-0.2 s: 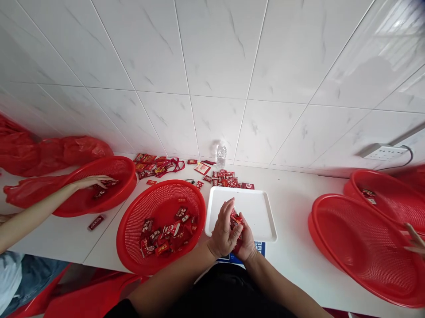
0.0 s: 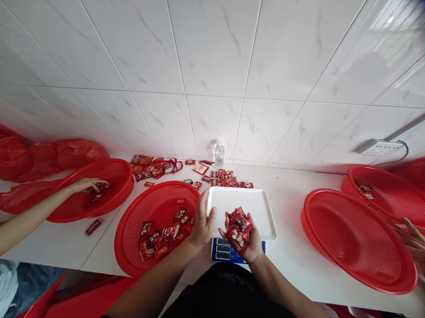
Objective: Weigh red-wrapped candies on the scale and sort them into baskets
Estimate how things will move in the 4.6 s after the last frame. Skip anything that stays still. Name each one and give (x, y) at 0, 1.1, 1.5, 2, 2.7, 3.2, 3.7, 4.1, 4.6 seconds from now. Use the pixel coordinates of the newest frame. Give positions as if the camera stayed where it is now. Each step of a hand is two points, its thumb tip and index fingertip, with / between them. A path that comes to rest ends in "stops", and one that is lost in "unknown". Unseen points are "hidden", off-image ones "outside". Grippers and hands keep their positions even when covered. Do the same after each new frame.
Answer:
bunch of red-wrapped candies: (238, 230) (341, 245) stops
bunch of red and white wrapped candies: hidden hidden hidden hidden (193, 223) (230, 217) stops
left hand: (215, 208)/(208, 192) (190, 230)/(184, 220) (189, 232)/(192, 228) (195, 242)/(201, 225) (199, 219)/(201, 215) (203, 212)/(203, 206) (198, 229)/(200, 221) (191, 219)/(195, 213) (224, 224)/(224, 217)

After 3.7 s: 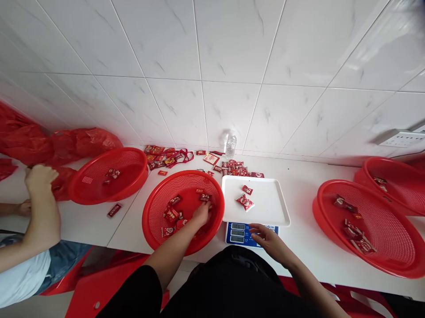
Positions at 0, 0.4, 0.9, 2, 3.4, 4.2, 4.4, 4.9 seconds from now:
bunch of red and white wrapped candies: (246, 201) (246, 201) (244, 200) (246, 205) (246, 199) (229, 204) (228, 208) (219, 221)
left hand: (212, 213)/(213, 206) (205, 203)/(208, 198) (239, 207)/(239, 201) (210, 195)/(208, 192) (252, 198)/(249, 194) (226, 192)/(233, 194) (227, 197)/(236, 198) (220, 208)/(228, 213)
right hand: (252, 234)/(249, 226) (254, 234)/(250, 226) (254, 234)/(249, 226) (253, 236)/(249, 229) (246, 203)/(247, 196) (247, 195)/(241, 190) (244, 199)/(240, 197) (234, 220)/(224, 207)

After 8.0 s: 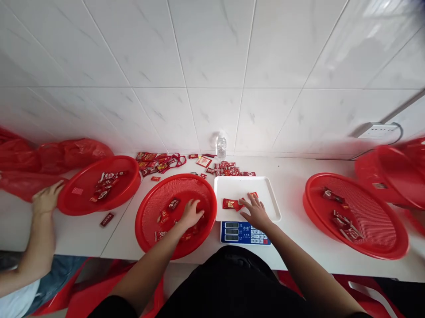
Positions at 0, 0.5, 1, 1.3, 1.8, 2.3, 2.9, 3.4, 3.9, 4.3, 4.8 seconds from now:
left hand: (203, 211)/(200, 200) (198, 214)/(197, 210) (218, 194)/(217, 190) (227, 196)/(229, 189) (201, 214)/(199, 208) (201, 216)/(203, 207) (225, 193)/(227, 188) (226, 205)/(233, 196) (199, 208)/(201, 202) (207, 212)/(208, 209) (201, 206)/(201, 203)
right hand: (243, 212)/(241, 201) (244, 216)/(242, 206) (249, 216)/(246, 208) (251, 216)/(248, 208) (251, 219)/(248, 212) (253, 222)/(249, 214) (252, 222)/(249, 214) (251, 202)/(250, 191) (258, 200)/(257, 188) (250, 200)/(249, 191) (231, 211)/(230, 199)

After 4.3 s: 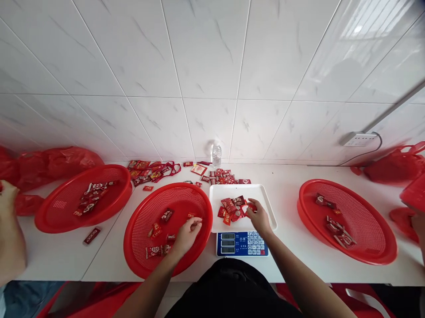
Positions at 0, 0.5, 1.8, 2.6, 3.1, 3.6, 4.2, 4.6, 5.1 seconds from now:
bunch of red and orange wrapped candies: (232, 209) (230, 208) (229, 207) (276, 207) (332, 212) (324, 224) stops
left hand: (202, 224)/(203, 220) (197, 218)/(196, 214) (202, 238)/(200, 223) (199, 224)/(196, 221) unknown
right hand: (247, 209)/(245, 200) (227, 222)/(226, 209) (230, 215)/(227, 204) (275, 201)/(273, 209) (348, 205)/(336, 203) (306, 214)/(303, 212) (293, 220)/(293, 217) (286, 219)/(285, 216) (285, 222)/(284, 220)

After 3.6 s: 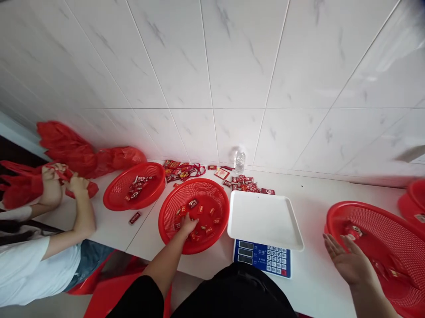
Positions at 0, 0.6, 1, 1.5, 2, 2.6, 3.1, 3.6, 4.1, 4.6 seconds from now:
left hand: (199, 219)/(193, 211) (195, 204)/(186, 200) (213, 226)/(212, 207) (196, 216)/(198, 213) (204, 234)/(202, 217) (196, 230)/(191, 222) unknown
right hand: (343, 238)/(340, 235) (325, 241)/(324, 238) (315, 238)/(314, 235) (313, 242)/(313, 238) (312, 245)/(312, 239) (315, 247)/(314, 242) (310, 246)/(310, 240) stops

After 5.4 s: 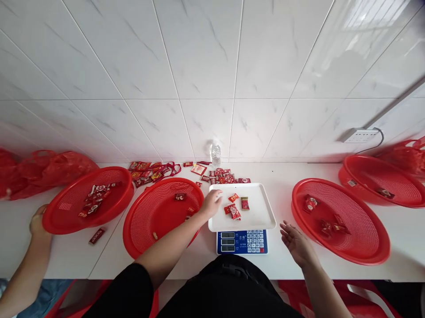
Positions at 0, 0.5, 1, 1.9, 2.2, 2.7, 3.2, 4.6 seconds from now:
left hand: (221, 198)/(222, 193) (189, 237)/(185, 223) unknown
right hand: (285, 226)/(285, 222) (275, 224)/(275, 220) (279, 226)/(279, 222) (266, 218)/(263, 215) (240, 209)/(244, 198) (223, 220)/(222, 206) (209, 204)/(207, 195) (260, 232)/(256, 229)

